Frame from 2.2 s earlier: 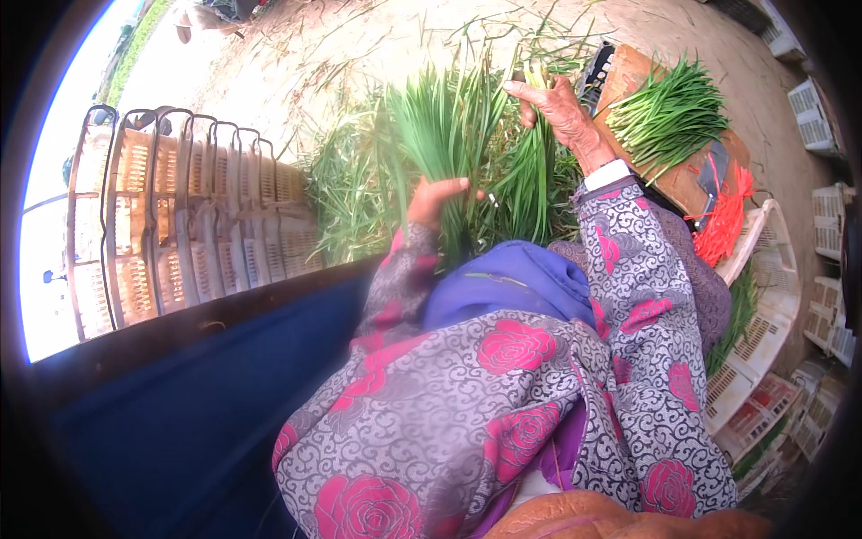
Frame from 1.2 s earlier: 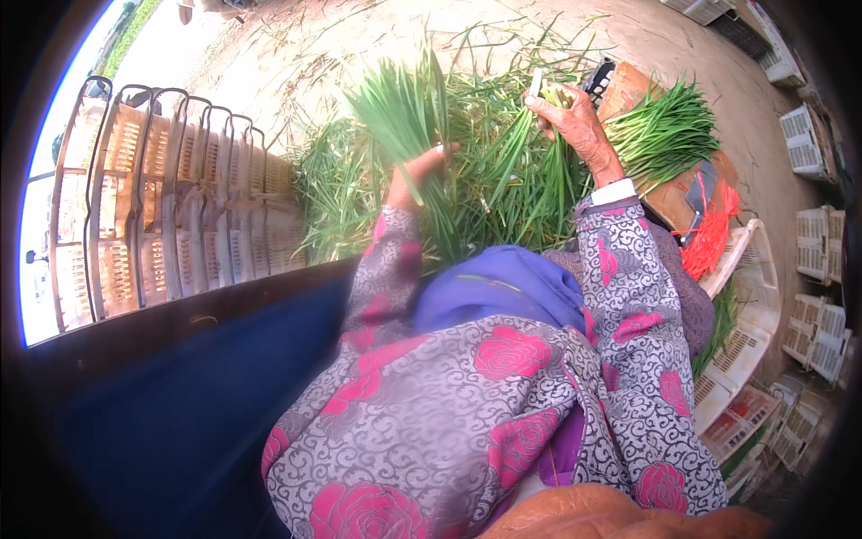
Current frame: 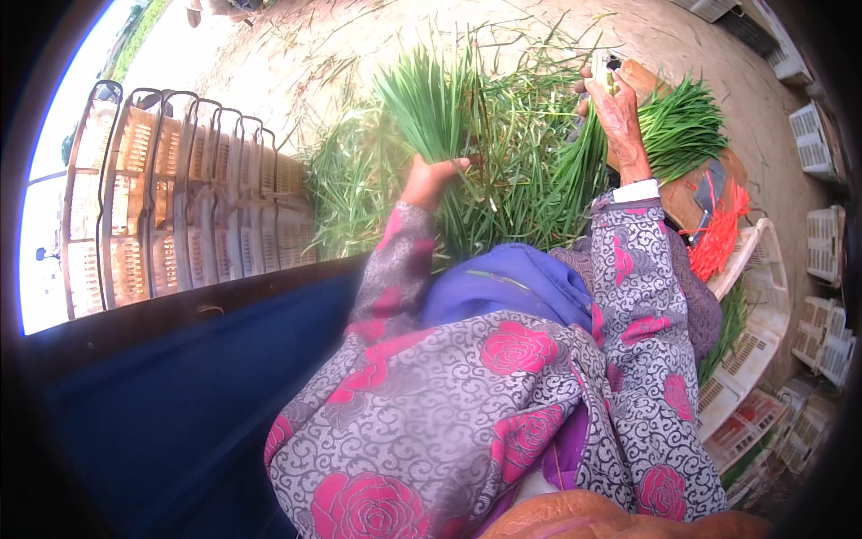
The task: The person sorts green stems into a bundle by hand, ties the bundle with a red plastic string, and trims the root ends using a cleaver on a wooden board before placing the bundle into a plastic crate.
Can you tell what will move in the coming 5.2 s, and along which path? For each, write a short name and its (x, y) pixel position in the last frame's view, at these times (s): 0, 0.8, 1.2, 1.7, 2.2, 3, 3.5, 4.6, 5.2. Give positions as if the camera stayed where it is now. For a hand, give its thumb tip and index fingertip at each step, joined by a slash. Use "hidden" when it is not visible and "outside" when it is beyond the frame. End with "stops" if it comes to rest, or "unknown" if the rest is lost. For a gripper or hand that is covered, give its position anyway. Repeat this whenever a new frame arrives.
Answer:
bunch of leafy green stems: (438, 137) (423, 146) (429, 150) (384, 148) (449, 127) (430, 145) (415, 150) (409, 149) (416, 157)
bundle of green stems with aligned pale ends: (587, 141) (583, 148) (560, 154) (595, 153) (526, 167) (550, 156) (568, 163) (559, 164) (547, 161)
left hand: (461, 162)/(458, 144) (450, 161)/(441, 156) (454, 164)/(450, 159) (407, 159)/(409, 155) (483, 149)/(482, 144) (454, 159)/(456, 158) (442, 171)/(442, 167) (434, 174)/(429, 159) (432, 170)/(439, 179)
right hand: (582, 76)/(579, 77) (558, 99)/(551, 98) (540, 93)/(539, 90) (586, 82)/(597, 85) (493, 137)/(492, 127) (546, 93)/(534, 102) (525, 111)/(536, 116) (521, 119)/(529, 126) (532, 102)/(531, 86)

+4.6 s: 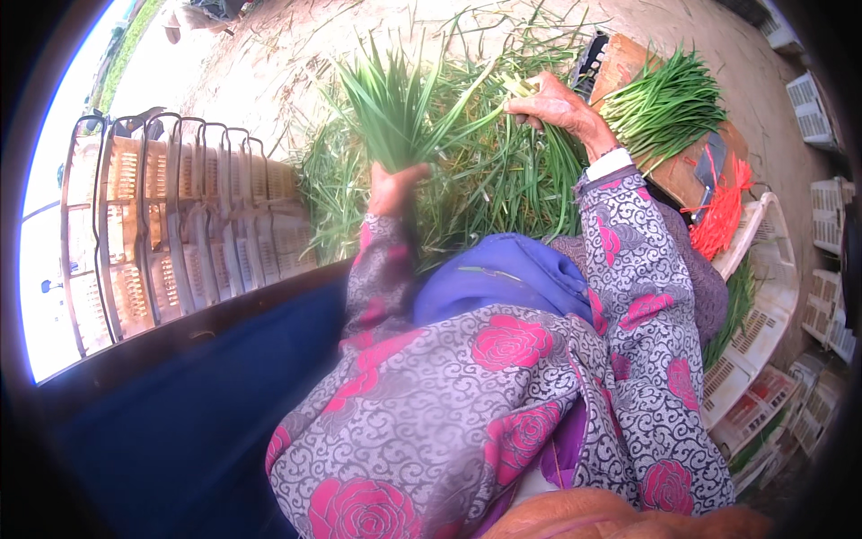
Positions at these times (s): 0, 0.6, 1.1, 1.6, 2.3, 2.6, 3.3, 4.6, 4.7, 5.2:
bunch of leafy green stems: (397, 141) (405, 149) (399, 147) (422, 147) (425, 146) (418, 149) (410, 149) (438, 129) (448, 127) (423, 137)
bundle of green stems with aligned pale ends: (552, 146) (539, 143) (562, 139) (521, 142) (547, 144) (565, 148) (560, 149) (537, 157) (531, 161) (571, 143)
left hand: (425, 165)/(419, 150) (422, 161)/(430, 170) (417, 163)/(418, 176) (440, 164)/(452, 162) (437, 157)/(451, 170) (448, 166)/(453, 164) (442, 166)/(438, 161) (469, 144)/(466, 137) (482, 148)/(476, 140) (462, 153)/(455, 146)
right hand: (508, 102)/(518, 109) (518, 83)/(517, 67) (535, 73)/(540, 71) (514, 76)/(500, 72) (517, 85)/(522, 89) (539, 101)/(545, 98) (532, 87)/(538, 81) (503, 111)/(507, 108) (496, 122)/(498, 115) (565, 85)/(566, 78)

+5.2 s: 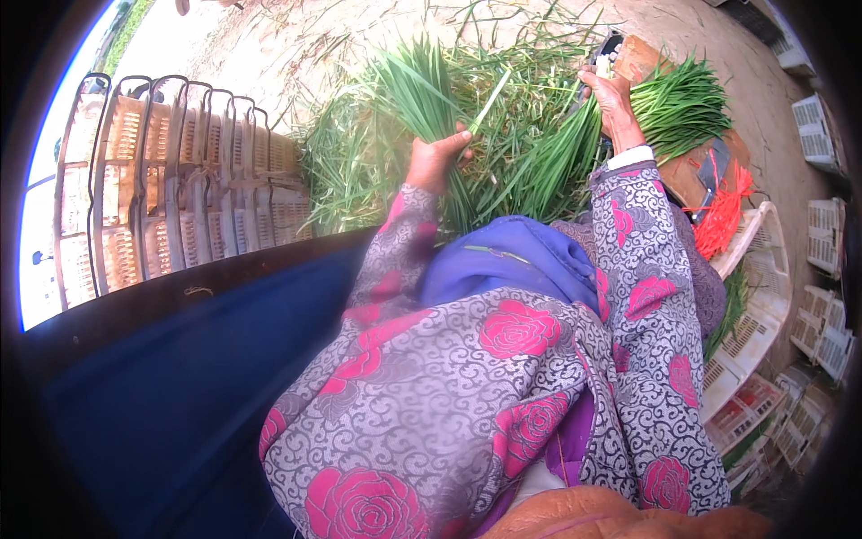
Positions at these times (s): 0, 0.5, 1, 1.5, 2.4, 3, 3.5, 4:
bunch of leafy green stems: (431, 116) (450, 118) (447, 118) (445, 122) (466, 131) (429, 121) (462, 128) (434, 114)
bundle of green stems with aligned pale ends: (576, 135) (524, 138) (551, 130) (553, 127) (533, 138) (582, 138) (529, 145) (539, 151)
left hand: (469, 134)/(462, 127) (478, 141)/(479, 128) (463, 139)/(474, 147) (469, 143)/(470, 153) (479, 156)/(484, 145) (449, 138)/(445, 135) (466, 137)/(481, 137) (466, 141)/(459, 128)
right hand: (574, 77)/(575, 71) (505, 89)/(498, 92) (522, 71)/(526, 76) (540, 64)/(549, 54) (502, 79)/(512, 78) (565, 84)/(567, 79) (500, 101)/(495, 97) (506, 116)/(506, 109)

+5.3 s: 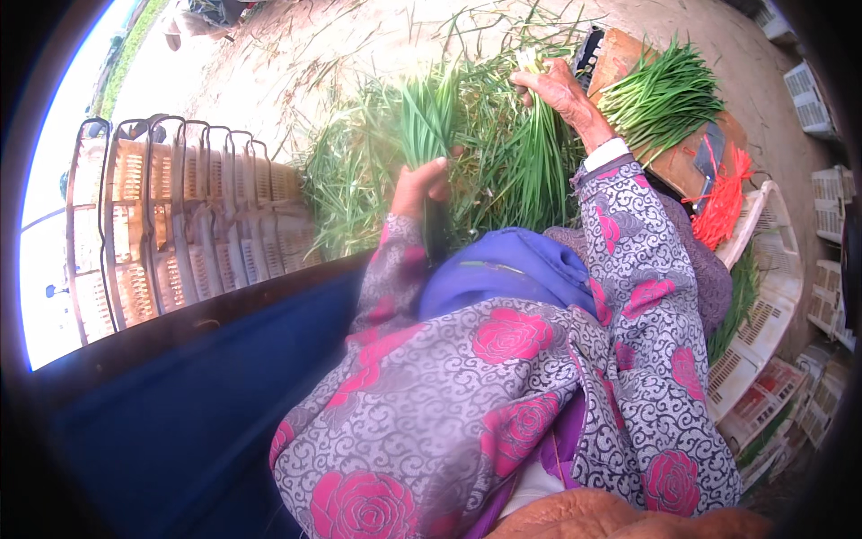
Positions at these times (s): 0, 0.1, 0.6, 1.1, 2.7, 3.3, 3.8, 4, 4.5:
bunch of leafy green stems: (428, 141) (423, 141) (454, 145) (458, 145) (423, 145) (417, 143) (445, 144) (448, 141) (453, 145)
bundle of green stems with aligned pale ends: (541, 135) (562, 136) (535, 143) (537, 145) (534, 159) (557, 143) (524, 148) (535, 141) (530, 146)
left hand: (442, 159)/(455, 152) (439, 158)/(454, 150) (467, 174)/(466, 173) (462, 175)/(473, 173) (433, 168)/(443, 166) (429, 163)/(442, 163) (456, 169)/(457, 169) (464, 173)/(460, 170) (466, 174)/(467, 160)
right hand: (515, 78)/(521, 83) (547, 77)/(553, 81) (499, 86)/(508, 89) (542, 72)/(542, 79) (499, 97)/(506, 85) (540, 86)/(547, 77) (513, 82)/(513, 87) (537, 73)/(533, 77) (497, 93)/(501, 90)

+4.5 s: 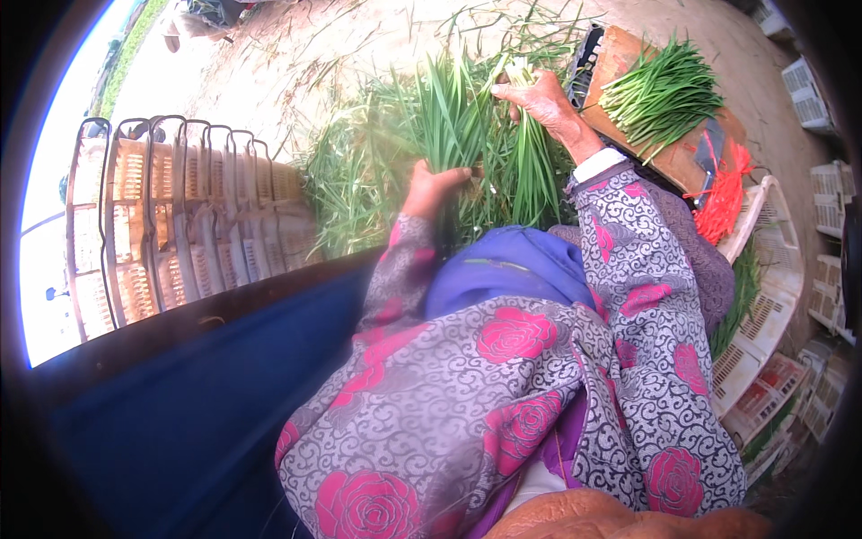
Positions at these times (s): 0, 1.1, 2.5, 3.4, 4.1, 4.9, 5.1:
bunch of leafy green stems: (453, 141) (455, 140) (457, 145) (456, 129) (471, 131) (443, 114) (409, 123)
bundle of green stems with aligned pale ends: (529, 141) (546, 146) (528, 139) (526, 127) (532, 114) (541, 138) (562, 133)
left hand: (466, 171)/(467, 156) (471, 169)/(473, 165) (477, 172)/(470, 158) (474, 144)/(478, 128) (491, 167)/(495, 143) (464, 125)/(465, 119) (440, 139)/(442, 129)
right hand: (495, 89)/(499, 86) (502, 95)/(516, 92) (515, 75)/(508, 77) (499, 73)/(499, 64) (489, 59)/(498, 56) (515, 98)/(513, 88) (533, 81)/(537, 80)

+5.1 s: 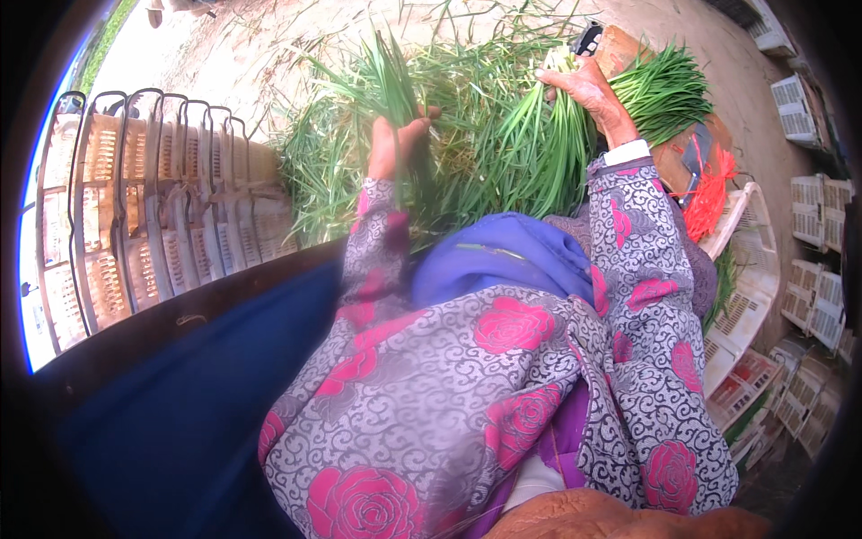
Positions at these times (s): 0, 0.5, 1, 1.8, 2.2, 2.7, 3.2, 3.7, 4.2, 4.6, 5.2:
bunch of leafy green stems: (400, 105) (443, 105) (459, 112) (451, 106) (457, 113) (439, 106) (434, 107) (437, 102) (436, 105) (428, 104) (423, 101)
bundle of green stems with aligned pale ends: (559, 128) (536, 139) (524, 141) (544, 107) (556, 118) (544, 130) (558, 141) (527, 139) (534, 143) (544, 137) (552, 136)
left hand: (432, 124)/(434, 114) (471, 128)/(464, 125) (483, 138)/(479, 131) (464, 124)/(475, 110) (472, 132)/(479, 115) (465, 118)/(466, 114) (460, 115)/(461, 111) (466, 113)/(470, 110) (463, 113)/(465, 112) (456, 111)/(457, 110) (453, 109)/(458, 99)
right hand: (535, 73)/(538, 72) (512, 98)/(513, 92) (501, 100)/(497, 89) (536, 47)/(530, 45) (532, 57)/(536, 56) (519, 88)/(520, 84) (526, 90)/(531, 85) (503, 98)/(496, 84) (514, 96)/(515, 95) (523, 85)/(521, 80) (537, 83)/(539, 80)

